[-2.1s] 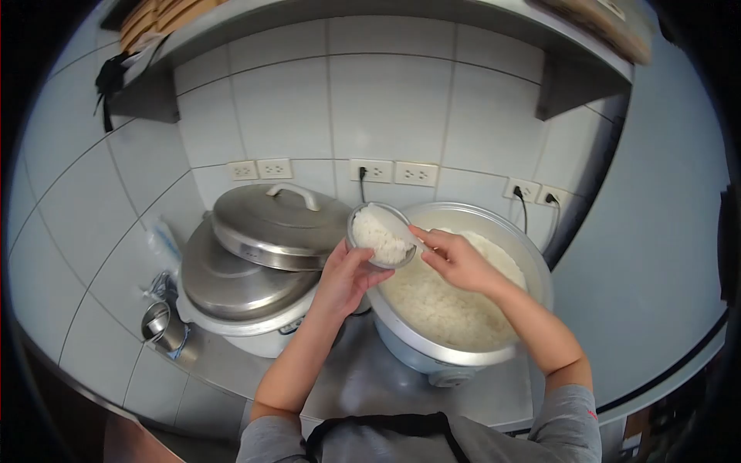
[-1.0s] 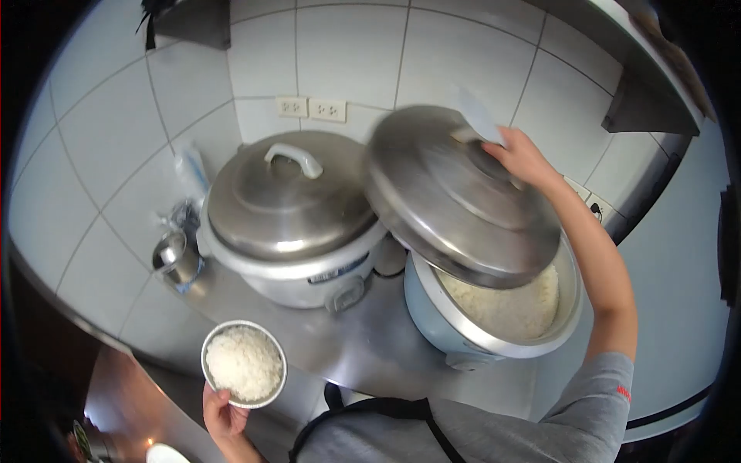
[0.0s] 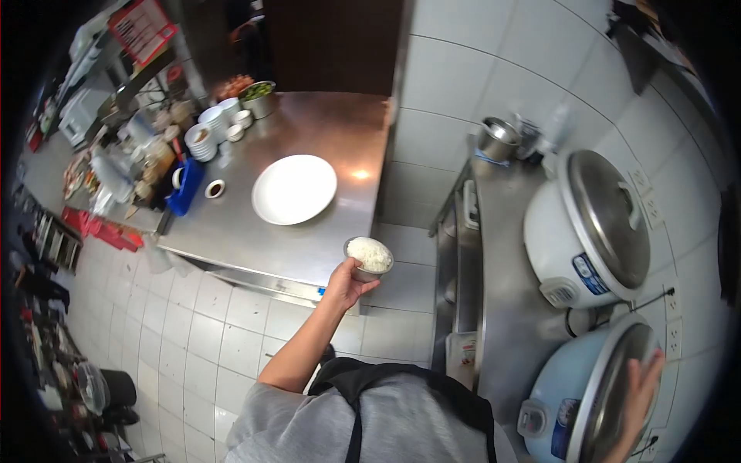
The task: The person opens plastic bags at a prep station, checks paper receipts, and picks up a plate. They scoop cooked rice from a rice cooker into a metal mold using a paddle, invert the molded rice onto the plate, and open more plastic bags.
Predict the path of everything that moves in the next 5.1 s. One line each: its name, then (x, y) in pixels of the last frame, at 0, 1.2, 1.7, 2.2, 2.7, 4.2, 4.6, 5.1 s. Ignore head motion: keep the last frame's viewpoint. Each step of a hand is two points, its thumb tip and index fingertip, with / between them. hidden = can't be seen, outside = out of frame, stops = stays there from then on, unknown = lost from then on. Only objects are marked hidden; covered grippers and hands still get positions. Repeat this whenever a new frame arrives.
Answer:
small metal rice mold: (368, 257) (324, 255) (325, 255) (325, 254) (326, 247) (294, 186) (297, 189) (271, 216)
white plastic rice paddle: hidden (310, 249) (318, 251) (324, 252) (323, 247) (373, 126) hidden hidden
large white plate: (294, 189) (294, 189) (294, 189) (294, 189) (294, 189) (294, 189) (298, 194) (276, 219)
left hand: (360, 261)/(366, 256) (316, 279)/(300, 225) (315, 277)/(308, 228) (317, 276)/(310, 232) (329, 266)/(302, 232) (272, 234)/(271, 235) (296, 224)/(297, 223) (275, 255)/(268, 247)
right hand: (639, 365)/(653, 352) (315, 259)/(318, 249) (322, 257)/(328, 251) (330, 258)/(335, 256) (328, 256)/(333, 249) (379, 144)/(383, 136) (514, 129)/(515, 132) (474, 111)/(478, 104)

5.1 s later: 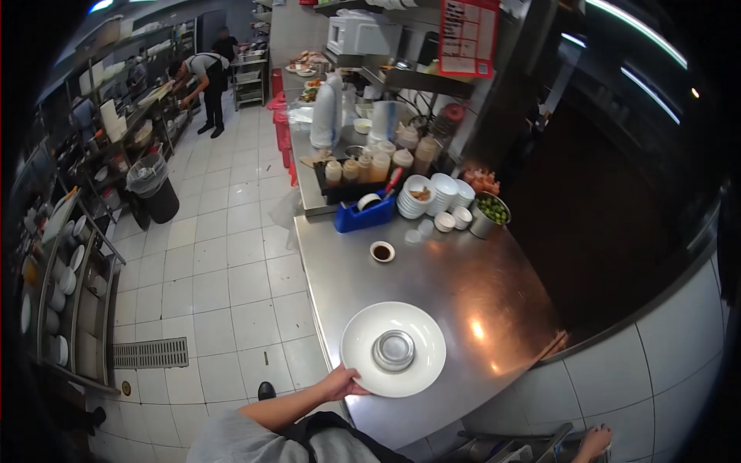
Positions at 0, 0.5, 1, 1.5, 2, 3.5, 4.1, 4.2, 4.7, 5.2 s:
small metal rice mold: (394, 350) (220, 278) (183, 227) (180, 178) (237, 98) (295, 64) stops
large white plate: (394, 350) (221, 277) (183, 226) (180, 179) (236, 98) (294, 64) stops
crumpled beige cloth: hidden (322, 160) (322, 160) (322, 160) (322, 160) (321, 149) (299, 118) (308, 137) (316, 129) (316, 129)
clear plastic bag with blue print: hidden hidden hidden hidden hidden (329, 114) (329, 114) (329, 114) (303, 124) (292, 124)
left hand: (359, 377)/(363, 357) (196, 310)/(206, 299) (172, 259)/(179, 258) (172, 203)/(176, 206) (225, 116)/(229, 117) (292, 94)/(289, 103) (296, 113)/(301, 117) (308, 109)/(315, 110) (299, 118)/(307, 118) (310, 110)/(313, 107)
right hand: (595, 429)/(602, 426) (368, 328)/(373, 320) (285, 207)/(288, 203) (248, 156)/(250, 156) (269, 126)/(270, 128) (315, 151)/(323, 153) (296, 134)/(300, 135) (306, 144)/(313, 145) (298, 115)/(305, 117) (319, 114)/(327, 109)

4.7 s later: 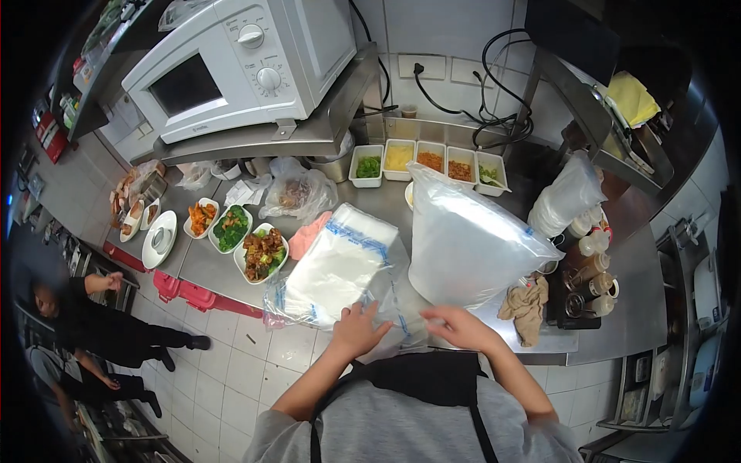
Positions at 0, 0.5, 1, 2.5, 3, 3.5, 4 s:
tall stack of opened plastic bags: (470, 243) (470, 243) (470, 243) (470, 243) (465, 252) (475, 212) (475, 212)
clear plastic bag with blue print: (388, 310) (370, 333) (357, 303) (472, 284) (473, 248) (475, 208) (475, 208)
clear plastic bag with blue print: hidden hidden hidden hidden (341, 265) (341, 265) (368, 263)
left hand: (386, 318)/(371, 295) (338, 277)/(332, 267) (340, 289)/(331, 276) (420, 172)/(424, 196) (412, 257)/(415, 253) (388, 259)/(383, 248) (376, 287)/(373, 285)
right hand: (430, 327)/(425, 311) (362, 264)/(357, 240) (378, 296)/(378, 278) (525, 224)/(518, 227) (482, 276)/(484, 266) (503, 281)/(515, 269) (467, 300)/(477, 274)

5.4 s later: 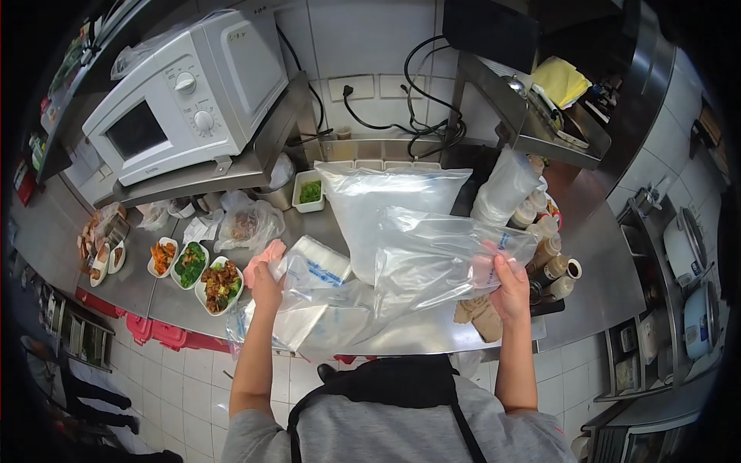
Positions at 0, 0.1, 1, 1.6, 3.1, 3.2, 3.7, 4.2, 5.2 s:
clear plastic bag with blue print: (442, 260) (442, 264) (411, 306) (382, 260) (388, 207) stops
clear plastic bag with blue print: (318, 301) (318, 301) (317, 313) hidden (343, 334) (344, 337) (360, 310) (370, 301) (402, 291)
left hand: (284, 277)/(265, 262) (280, 270)/(255, 252) (397, 322)/(395, 342) (317, 177)/(326, 189) (355, 331)/(338, 303) (330, 314)/(309, 290) (321, 287)/(318, 271) (318, 265)/(323, 264) (356, 271)/(377, 294)
right hand: (497, 257)/(483, 245) (498, 258)/(482, 246) (437, 251)/(428, 264) (445, 173)/(450, 182) (352, 301)/(353, 294) (354, 303)/(354, 296) (394, 279)/(389, 262) (416, 257)/(415, 255) (439, 228)/(424, 243)

